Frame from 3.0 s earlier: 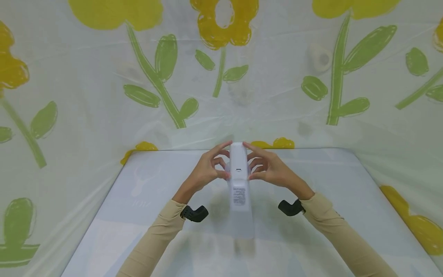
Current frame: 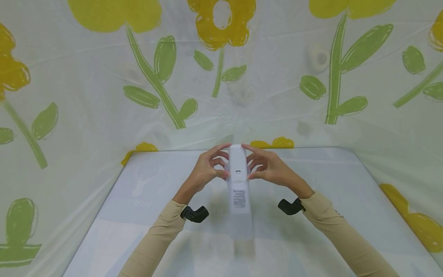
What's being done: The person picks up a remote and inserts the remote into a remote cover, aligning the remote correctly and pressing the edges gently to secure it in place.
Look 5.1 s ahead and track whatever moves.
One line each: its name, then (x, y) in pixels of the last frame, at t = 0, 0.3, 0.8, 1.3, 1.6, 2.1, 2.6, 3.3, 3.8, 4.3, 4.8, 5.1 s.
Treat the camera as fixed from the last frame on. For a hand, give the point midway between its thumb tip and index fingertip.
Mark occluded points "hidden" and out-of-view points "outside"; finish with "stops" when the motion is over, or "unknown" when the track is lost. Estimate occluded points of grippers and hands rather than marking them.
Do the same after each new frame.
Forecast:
white remote control: (238, 178) (238, 178) (239, 172) (238, 170) (238, 167) (240, 166) (240, 167) (239, 167) (238, 171) (237, 172) (242, 175) (242, 176)
translucent remote cover: (240, 202) (241, 203) (238, 197) (235, 193) (234, 192) (238, 190) (238, 191) (240, 191) (239, 195) (235, 194) (242, 198) (242, 199)
left hand: (229, 159) (230, 160) (228, 157) (229, 162) (229, 162) (234, 164) (234, 165) (233, 160) (234, 156) (233, 158) (232, 167) (232, 169)
right hand: (244, 162) (244, 162) (246, 158) (246, 155) (246, 154) (245, 157) (244, 158) (246, 164) (247, 171) (242, 167) (246, 156) (245, 157)

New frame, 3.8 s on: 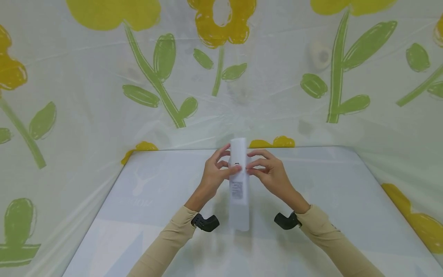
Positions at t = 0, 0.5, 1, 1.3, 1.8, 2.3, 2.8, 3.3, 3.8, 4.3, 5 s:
white remote control: (238, 171) (237, 172) (242, 175) (242, 176) (245, 178) (242, 178) (242, 179) (244, 180) (244, 180) (250, 181) (249, 183)
translucent remote cover: (239, 195) (235, 195) (242, 198) (242, 199) (245, 200) (244, 200) (242, 201) (244, 202) (243, 202) (248, 202) (248, 204)
left hand: (234, 156) (233, 158) (232, 167) (232, 168) (234, 169) (236, 161) (236, 160) (239, 161) (239, 162) (242, 171) (240, 174)
right hand: (247, 171) (243, 166) (246, 156) (245, 157) (247, 158) (250, 163) (251, 174) (254, 175) (252, 174) (257, 160) (254, 163)

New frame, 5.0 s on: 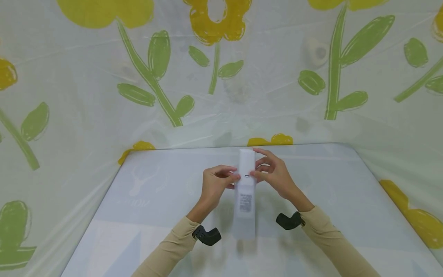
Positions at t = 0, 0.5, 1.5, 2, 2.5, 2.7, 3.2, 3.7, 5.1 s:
right hand: (251, 162) (251, 164) (250, 181) (250, 179) (249, 165) (251, 162) (250, 162) (249, 165) (249, 161)

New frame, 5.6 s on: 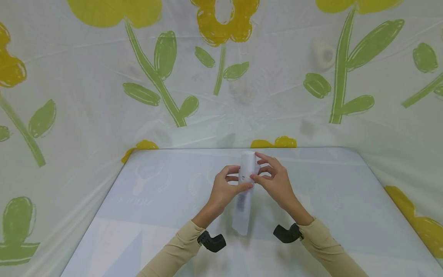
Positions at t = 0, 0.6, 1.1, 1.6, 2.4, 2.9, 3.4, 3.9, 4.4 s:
white remote control: (246, 184) (246, 184) (244, 183) (249, 187) (247, 194) stops
translucent remote cover: (244, 201) (245, 200) (246, 198) (251, 200) (248, 209) (249, 211) (251, 211) (252, 213) (250, 211)

